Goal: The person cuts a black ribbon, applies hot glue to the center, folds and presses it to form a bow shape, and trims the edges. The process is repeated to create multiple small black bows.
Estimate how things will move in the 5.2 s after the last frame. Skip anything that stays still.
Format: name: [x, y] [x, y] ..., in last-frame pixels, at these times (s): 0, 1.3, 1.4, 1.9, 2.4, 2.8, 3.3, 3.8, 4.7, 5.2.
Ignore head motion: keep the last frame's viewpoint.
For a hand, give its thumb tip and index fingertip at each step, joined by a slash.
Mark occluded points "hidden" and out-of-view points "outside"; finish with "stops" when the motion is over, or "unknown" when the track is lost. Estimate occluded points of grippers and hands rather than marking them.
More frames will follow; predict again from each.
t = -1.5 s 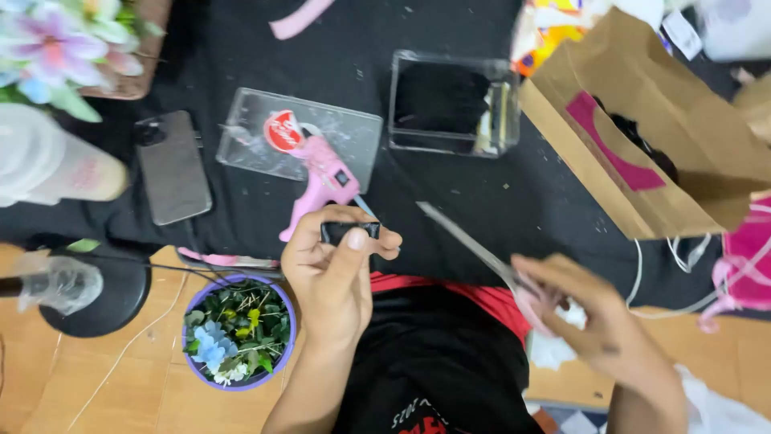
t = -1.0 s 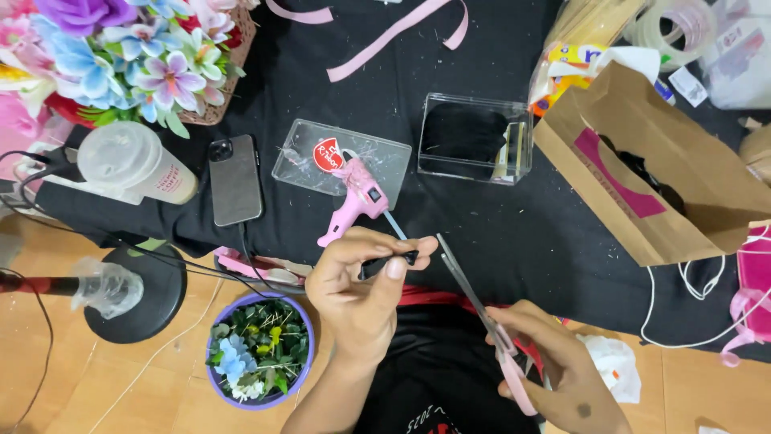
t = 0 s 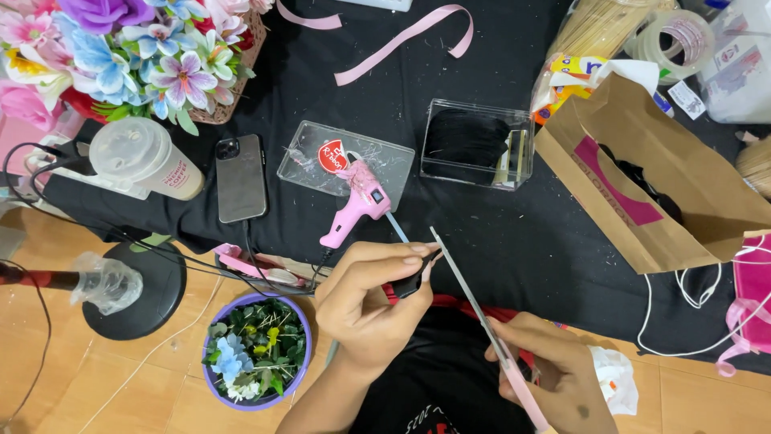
pink-handled scissors: [488, 329] [490, 328] [490, 328] [500, 279] [548, 252] stops
pink hot glue gun: [364, 194] [364, 194] [364, 194] [364, 194] [364, 194] [372, 193] [357, 194] [412, 258] [431, 241] [436, 276]
black ribbon bow piece: [411, 278] [404, 279] [403, 278] [575, 162] hidden hidden hidden hidden hidden hidden
black ribbon bow piece: hidden hidden hidden hidden hidden hidden [492, 126] [512, 237] [486, 265] [522, 265]
left hand: [431, 268]/[416, 265] [426, 271]/[409, 266] [421, 269]/[406, 263] [547, 157]/[577, 152] [418, 152]/[426, 126] [373, 234]/[351, 197] [356, 223]/[339, 186] [431, 279]/[430, 274] [467, 243]/[465, 247] [462, 294]/[454, 285]
right hand: [490, 372]/[487, 318] [494, 372]/[491, 319] [492, 376]/[489, 317] [514, 305]/[514, 276] [577, 259]/[559, 241] [466, 166]/[469, 147] [504, 110]/[501, 112] [540, 254]/[522, 229] [488, 284]/[476, 281] [509, 276]/[512, 231]

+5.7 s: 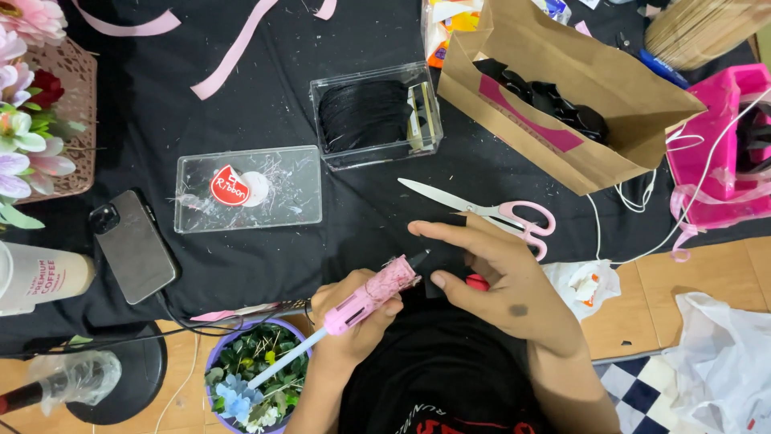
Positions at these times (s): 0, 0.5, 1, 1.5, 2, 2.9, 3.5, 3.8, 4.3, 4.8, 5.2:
pink hot glue gun: [371, 295] [370, 290] [372, 303] [374, 305] [375, 304] [286, 222] stops
black ribbon bow piece: [445, 257] [449, 259] [452, 253] [453, 259] [454, 262] [445, 251] [429, 251] [430, 254] [430, 254] [426, 263] [414, 263]
left hand: [400, 306]/[389, 289] [399, 298]/[380, 284] [398, 314]/[378, 297] [401, 315]/[381, 307] [400, 315]/[379, 304] [287, 262]/[261, 225] [414, 282]/[412, 280] [416, 285]/[400, 283] [413, 283]/[416, 284] [420, 299]/[394, 295] [402, 296]/[404, 296]
right hand: [434, 273]/[414, 224] [437, 274]/[420, 225] [440, 269]/[429, 219] [441, 272]/[428, 226] [442, 276]/[429, 228] [445, 264]/[435, 209] [426, 283]/[427, 214] [427, 274]/[424, 221] [424, 274]/[419, 224] [426, 277]/[416, 223] [411, 283]/[398, 231]

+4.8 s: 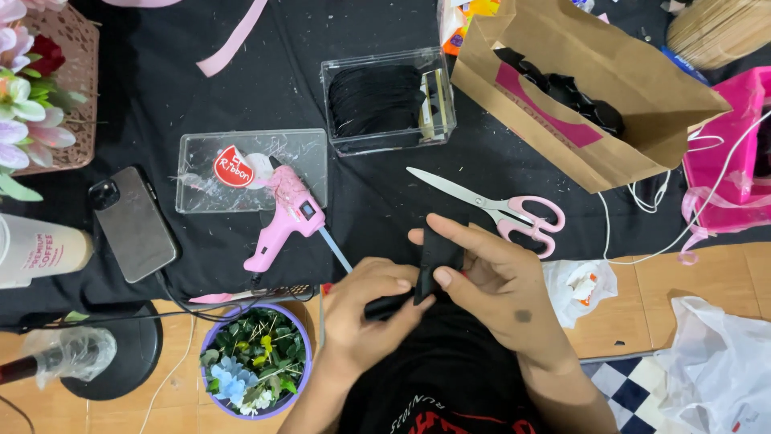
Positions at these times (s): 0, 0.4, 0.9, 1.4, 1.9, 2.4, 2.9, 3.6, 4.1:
black ribbon bow piece: [438, 257] [426, 256] [423, 257] [420, 261] [427, 254] [429, 254] [427, 250] [428, 247] [445, 236]
left hand: [429, 293]/[404, 288] [411, 288]/[414, 288] [409, 286]/[371, 272] [404, 281]/[378, 258] [365, 257]/[362, 251] [418, 279]/[412, 263] [411, 269]/[413, 270] [384, 268]/[387, 257] [336, 246]/[352, 277]
right hand: [437, 270]/[430, 215] [422, 276]/[411, 223] [423, 280]/[411, 228] [419, 286]/[410, 235] [425, 278]/[420, 219] [425, 276]/[425, 219] [424, 274]/[420, 219] [421, 277]/[426, 218] [437, 262]/[444, 203]

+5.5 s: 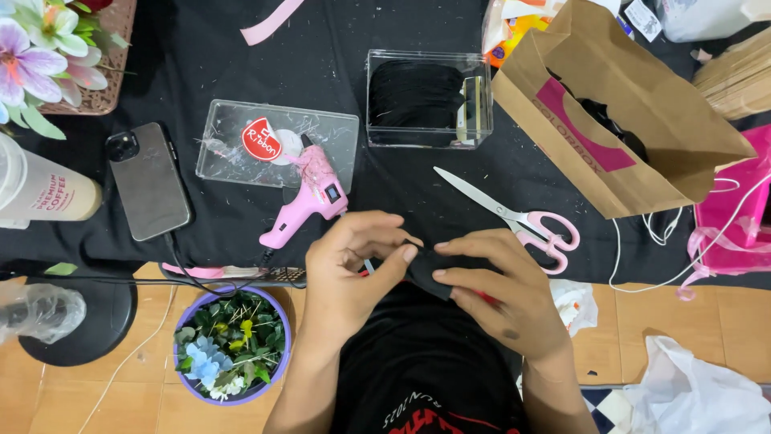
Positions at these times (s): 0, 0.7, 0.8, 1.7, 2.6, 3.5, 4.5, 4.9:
black ribbon bow piece: [434, 269] [434, 265] [435, 265] [468, 244] [465, 240] [471, 265] [473, 270] [472, 273]
left hand: [412, 250]/[400, 223] [427, 255]/[424, 228] [429, 256]/[426, 228] [471, 256]/[485, 263] [467, 250]/[477, 271] [467, 279]/[458, 301] [475, 293]/[465, 301] [473, 290]/[476, 273]
right hand: [451, 280]/[436, 275] [444, 279]/[449, 274] [447, 277]/[467, 271] [481, 264]/[505, 266] [480, 264]/[477, 268] [469, 288]/[476, 275] [475, 280]/[474, 286] [485, 285]/[490, 292]

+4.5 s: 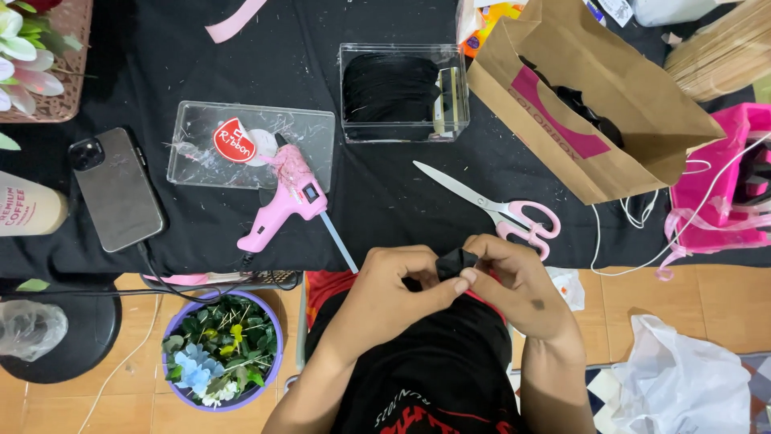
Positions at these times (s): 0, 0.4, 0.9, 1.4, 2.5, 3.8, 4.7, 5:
pink-handled scissors: [493, 207] [493, 207] [495, 210] [510, 237] [460, 281] [457, 283] [443, 281] [441, 288]
black ribbon bow piece: [454, 263] [454, 266] [375, 215] [360, 206] [364, 187] [360, 192] stops
left hand: [457, 286]/[447, 295] [456, 283]/[458, 266] [383, 221]/[389, 222] [370, 213]/[339, 193] [381, 192]/[350, 178] [376, 194]/[336, 188] [375, 196]/[343, 192] [370, 198]/[338, 194]
right hand: [457, 274]/[456, 280] [467, 278]/[472, 284] [515, 246]/[518, 209] [513, 293]/[504, 241] [465, 323]/[457, 274] [460, 317]/[456, 274] [446, 327]/[438, 283] [446, 337]/[439, 284]

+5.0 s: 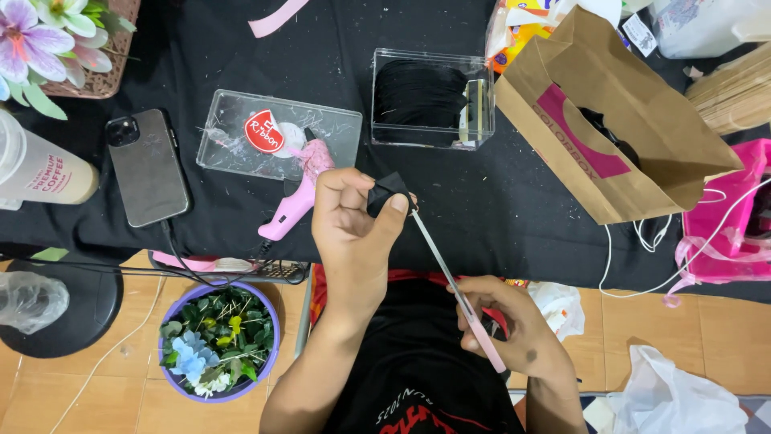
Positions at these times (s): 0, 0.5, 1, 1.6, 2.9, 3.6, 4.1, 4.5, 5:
pink-handled scissors: [458, 293] [462, 279] [454, 283] [455, 283] [444, 288] [478, 220] [484, 206] stops
black ribbon bow piece: [388, 192] [399, 200] [384, 188] [384, 190] [383, 196] [396, 195] [479, 263] [487, 261] [642, 129]
left hand: [400, 198]/[371, 191] [415, 206]/[384, 196] [397, 194]/[365, 186] [397, 199]/[365, 190] [397, 205]/[364, 195] [405, 207]/[383, 172] [496, 285]/[498, 238] [498, 275]/[487, 227] [366, 217]/[380, 235]
right hand: [458, 342]/[454, 289] [457, 324]/[455, 280] [449, 327]/[451, 283] [454, 331]/[450, 286] [453, 340]/[433, 297] [494, 255]/[504, 247] [492, 264]/[494, 259] [512, 258]/[506, 268] [719, 139]/[714, 125]

